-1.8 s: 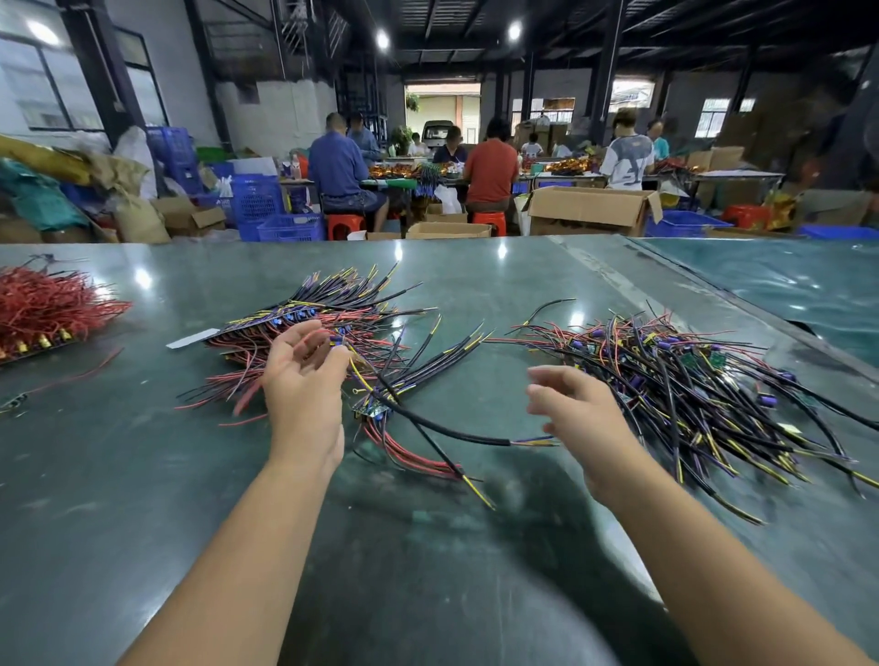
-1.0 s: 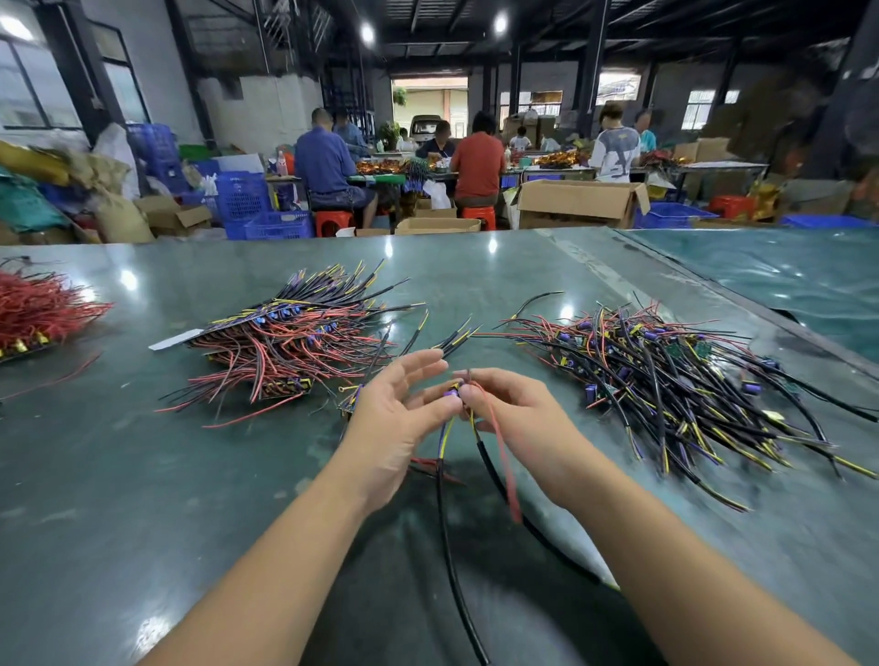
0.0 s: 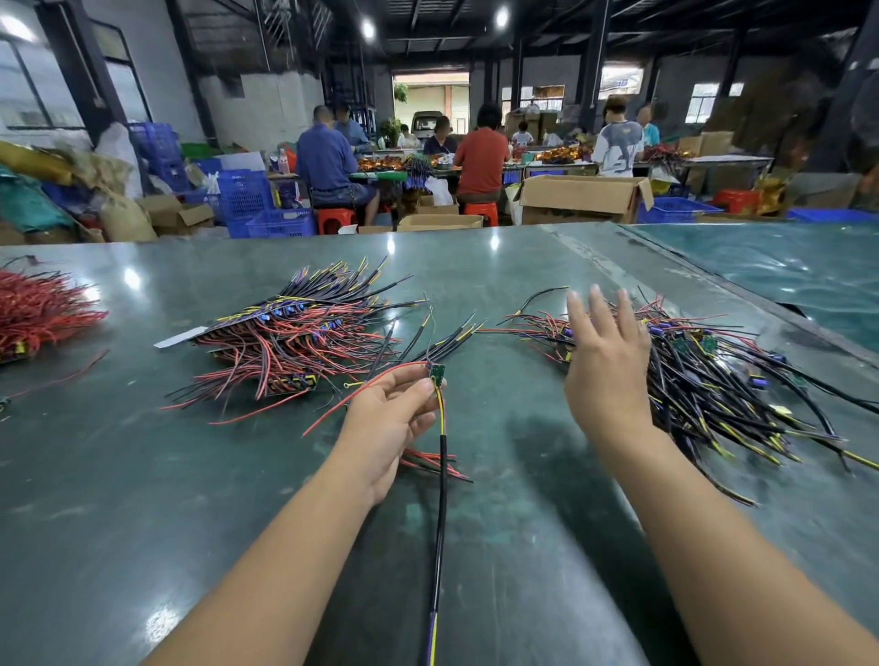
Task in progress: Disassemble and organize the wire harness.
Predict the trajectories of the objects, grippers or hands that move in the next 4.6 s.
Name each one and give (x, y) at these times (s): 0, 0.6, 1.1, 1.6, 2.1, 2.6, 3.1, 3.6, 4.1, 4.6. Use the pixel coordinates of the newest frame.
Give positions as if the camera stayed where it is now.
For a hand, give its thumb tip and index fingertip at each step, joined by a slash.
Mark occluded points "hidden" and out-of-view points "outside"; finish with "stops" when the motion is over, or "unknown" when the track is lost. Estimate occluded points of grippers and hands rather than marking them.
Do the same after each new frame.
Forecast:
small circuit board with black cable and red lead: (438, 391) (440, 412) (449, 420) (444, 407) (446, 404) (443, 397) (442, 398) (448, 396) (432, 386) (406, 375)
left hand: (430, 381)/(430, 368) (454, 398)/(454, 381) (453, 392)/(440, 392) (433, 367)/(453, 379) (436, 371)/(448, 391) (372, 357)/(386, 357) (405, 351)/(424, 357) (398, 337)/(420, 353) (420, 356)/(433, 370) (382, 347)/(396, 360)
right hand: (592, 355)/(573, 295) (438, 427)/(426, 424) (443, 442)/(437, 427) (443, 442)/(435, 426) (430, 412)/(441, 440) (437, 405)/(436, 433) (438, 407)/(447, 435) (443, 404)/(449, 437) (467, 409)/(456, 430) (455, 401)/(447, 399)

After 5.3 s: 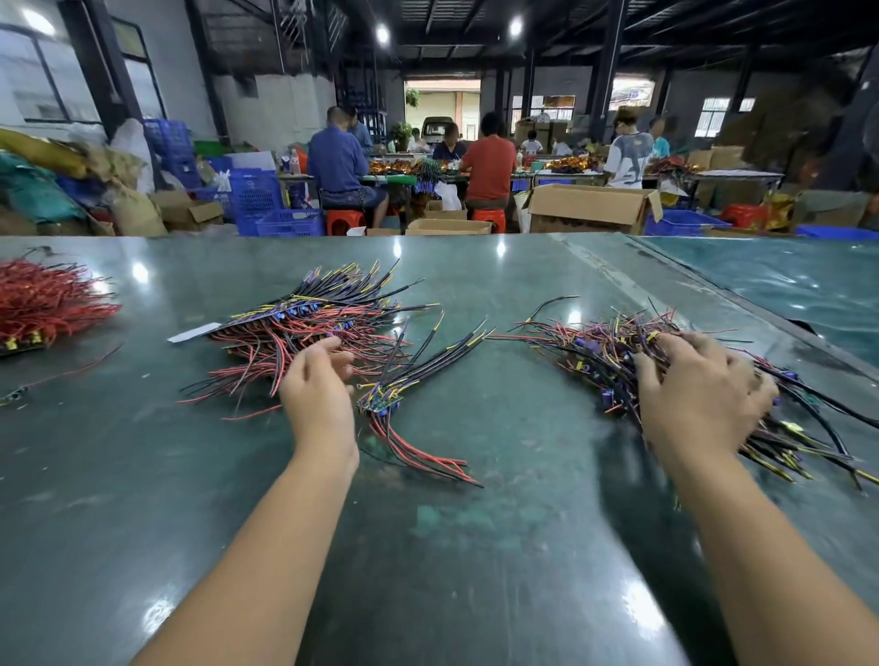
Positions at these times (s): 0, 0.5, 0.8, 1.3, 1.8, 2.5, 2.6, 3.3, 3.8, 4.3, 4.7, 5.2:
small bunch of wired circuit boards: (380, 400) (381, 399) (408, 372) (490, 371) (485, 382) (430, 375) (392, 368) (331, 407) stops
small circuit board with black cable and red lead: hidden hidden hidden hidden hidden hidden hidden hidden hidden (373, 344) (426, 351) (453, 368)
small circuit board with black cable and red lead: hidden hidden hidden hidden hidden (513, 364) (516, 365) (467, 403) (476, 402) (447, 435) (440, 443) (440, 443)
left hand: (320, 353)/(342, 339) (388, 394)/(369, 380) (399, 377)/(396, 362) (475, 401)/(470, 363) (474, 402)/(486, 376) (420, 375)/(422, 369) (382, 364)/(382, 354) (450, 389)/(473, 384) (466, 404)/(480, 387) (371, 354)/(368, 329) (419, 352)/(430, 327) (430, 350)/(453, 364)
right hand: (643, 355)/(660, 342) (496, 419)/(482, 405) (476, 418)/(464, 406) (494, 384)/(478, 375) (485, 389)/(477, 388) (505, 374)/(508, 388) (510, 376)/(513, 388) (471, 415)/(458, 408) (476, 407)/(470, 404) (449, 426)/(443, 427) (464, 352)/(452, 357) (482, 377)/(477, 376)

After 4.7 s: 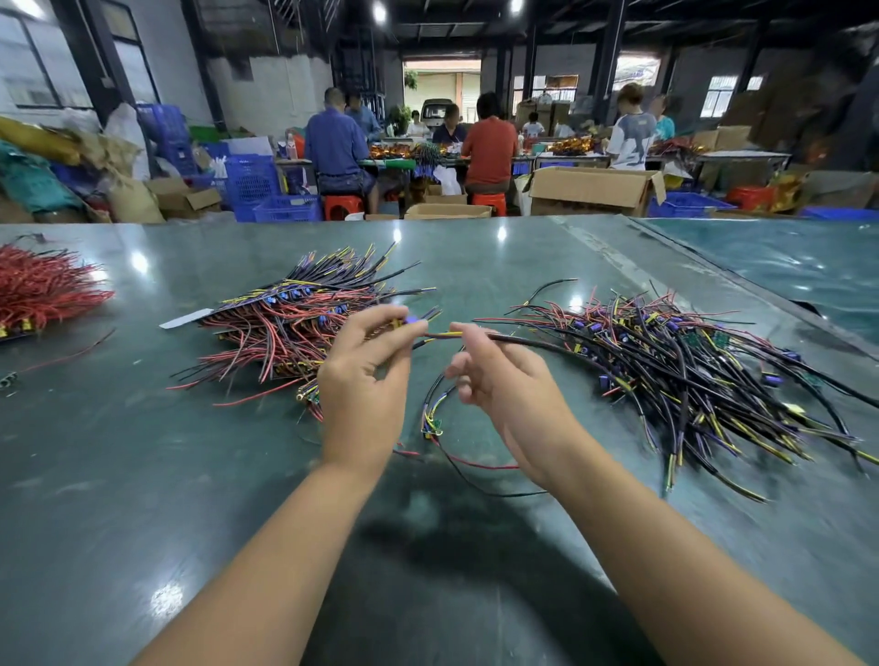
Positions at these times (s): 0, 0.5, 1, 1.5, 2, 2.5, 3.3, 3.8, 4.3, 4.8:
small circuit board with black cable and red lead: (416, 332) (444, 350) (449, 370) (447, 368) (439, 379) (455, 374) (443, 368) (445, 364) (458, 357) (488, 325)
left hand: (409, 333)/(420, 307) (421, 332)/(444, 345) (445, 346)/(455, 358) (413, 345)/(442, 352) (377, 320)/(407, 321) (351, 309)/(372, 311) (424, 345)/(423, 344) (435, 355)/(428, 344) (446, 358)/(439, 343) (441, 349)/(438, 327)
right hand: (453, 332)/(442, 338) (474, 358)/(468, 357) (444, 375)/(449, 367) (450, 369)/(446, 367) (453, 382)/(439, 377) (469, 379)/(456, 370) (471, 375)/(469, 361) (477, 376)/(479, 360) (493, 355)/(502, 342) (520, 336)/(527, 323)

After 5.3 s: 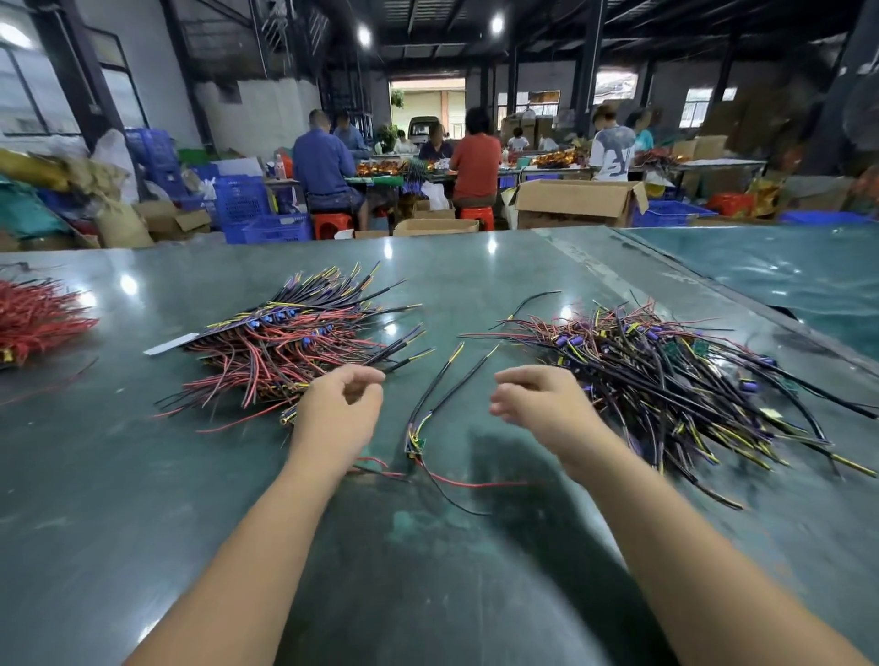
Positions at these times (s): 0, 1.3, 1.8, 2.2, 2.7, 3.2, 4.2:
small circuit board with black cable and red lead: (415, 445) (463, 410) (463, 412) (477, 396) (473, 387) (482, 368) hidden
small circuit board with black cable and red lead: hidden (459, 393) (442, 391) (421, 394) (418, 394) (421, 397) (531, 351)
left hand: (377, 383)/(387, 379) (454, 412)/(471, 386) (450, 400)/(455, 396) (432, 393)/(431, 384) (439, 386)/(425, 383) (437, 392)/(457, 381) (501, 316)/(528, 356)
right hand: (505, 393)/(492, 383) (457, 376)/(457, 408) (457, 383)/(448, 398) (480, 366)/(472, 389) (479, 359)/(468, 385) (499, 342)/(477, 344) (518, 349)/(502, 378)

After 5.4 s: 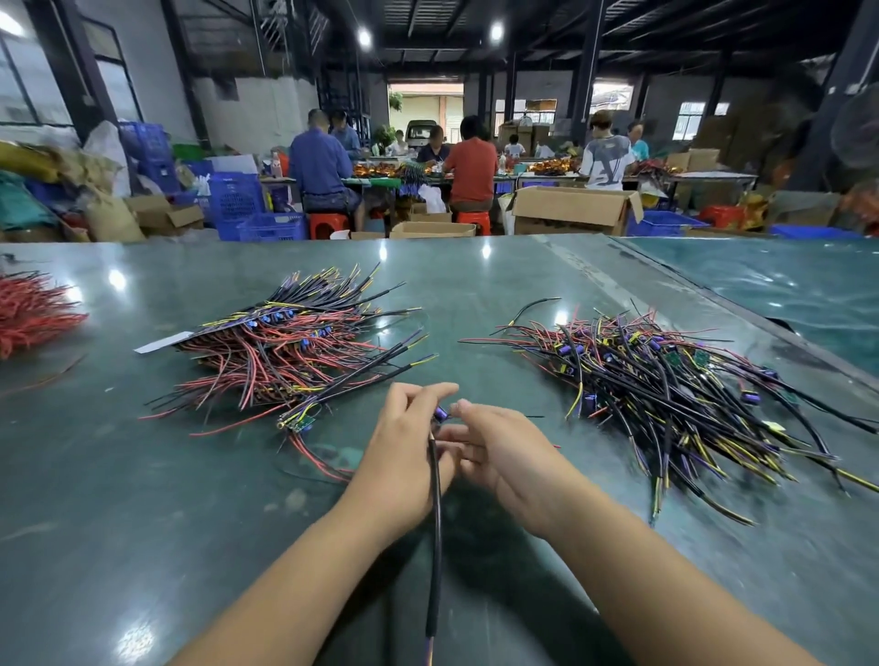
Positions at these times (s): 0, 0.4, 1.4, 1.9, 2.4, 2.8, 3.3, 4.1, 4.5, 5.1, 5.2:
small bunch of wired circuit boards: (302, 413) (302, 413) (302, 413) (302, 413) (302, 413) (302, 413) (302, 413) (302, 413) (302, 413) (317, 398) (324, 401)
small circuit board with black cable and red lead: (438, 423) (454, 416) (413, 432) (433, 434) (433, 442) (440, 433) (415, 403) (486, 280) hidden hidden hidden
left hand: (443, 444)/(458, 382) (430, 404)/(437, 407) (411, 395)/(400, 403) (436, 406)/(445, 416) (340, 360)/(351, 363) (300, 337)/(338, 353) (405, 383)/(414, 380) (329, 337)/(347, 337) (266, 379)/(290, 343) (316, 397)/(307, 378) (318, 390)/(311, 376)
right hand: (452, 407)/(438, 416) (451, 418)/(461, 394) (433, 456)/(425, 441) (425, 435)/(426, 471) (428, 445)/(440, 483) (437, 435)/(444, 475) (452, 431)/(446, 450) (568, 340)/(571, 364) (508, 413)/(490, 404) (471, 425)/(450, 428) (471, 425)/(450, 428)

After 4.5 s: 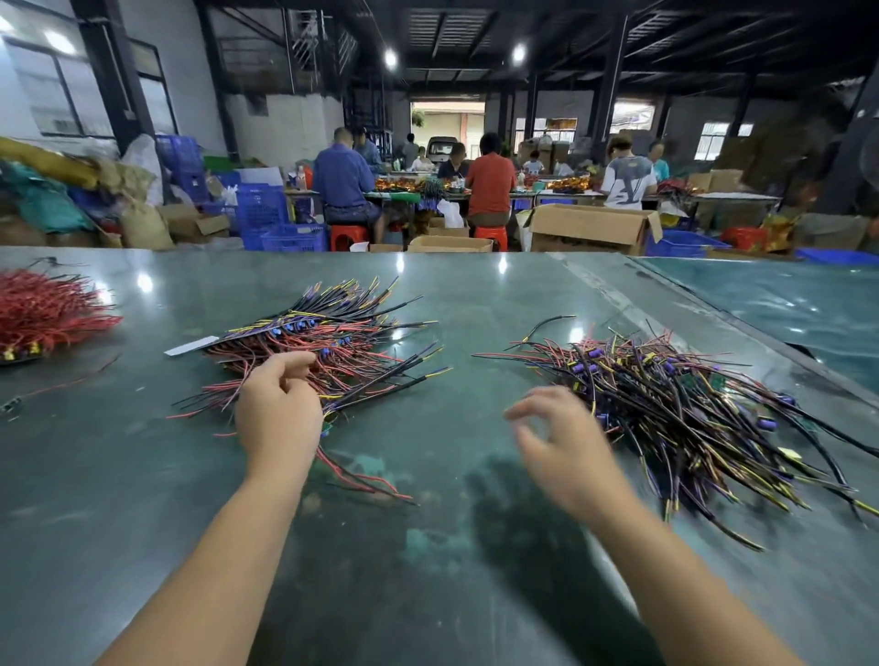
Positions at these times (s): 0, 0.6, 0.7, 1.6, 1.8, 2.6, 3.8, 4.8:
small bunch of wired circuit boards: (336, 402) (336, 406) (343, 409) (443, 439) (448, 438) hidden hidden hidden
small circuit board with red lead: hidden hidden hidden hidden hidden (430, 412) (450, 423) (354, 364)
small circuit board with black cable and red lead: hidden hidden hidden hidden hidden (472, 427) (463, 474) (463, 474)
black cable with yellow and purple ends: hidden hidden hidden hidden hidden (474, 379) (532, 394) (650, 330)
left hand: (290, 386)/(314, 353) (335, 405)/(328, 386) (338, 399)/(332, 384) (429, 439)/(440, 410) (438, 449)/(449, 423) (434, 424)/(441, 413) (455, 430)/(464, 414) (361, 371)/(351, 350)
right hand: (521, 428)/(503, 419) (484, 439)/(464, 440) (484, 439)/(464, 441) (443, 452)/(430, 434) (446, 453)/(429, 434) (463, 438)/(461, 439) (473, 400)/(498, 398) (605, 382)/(623, 386)

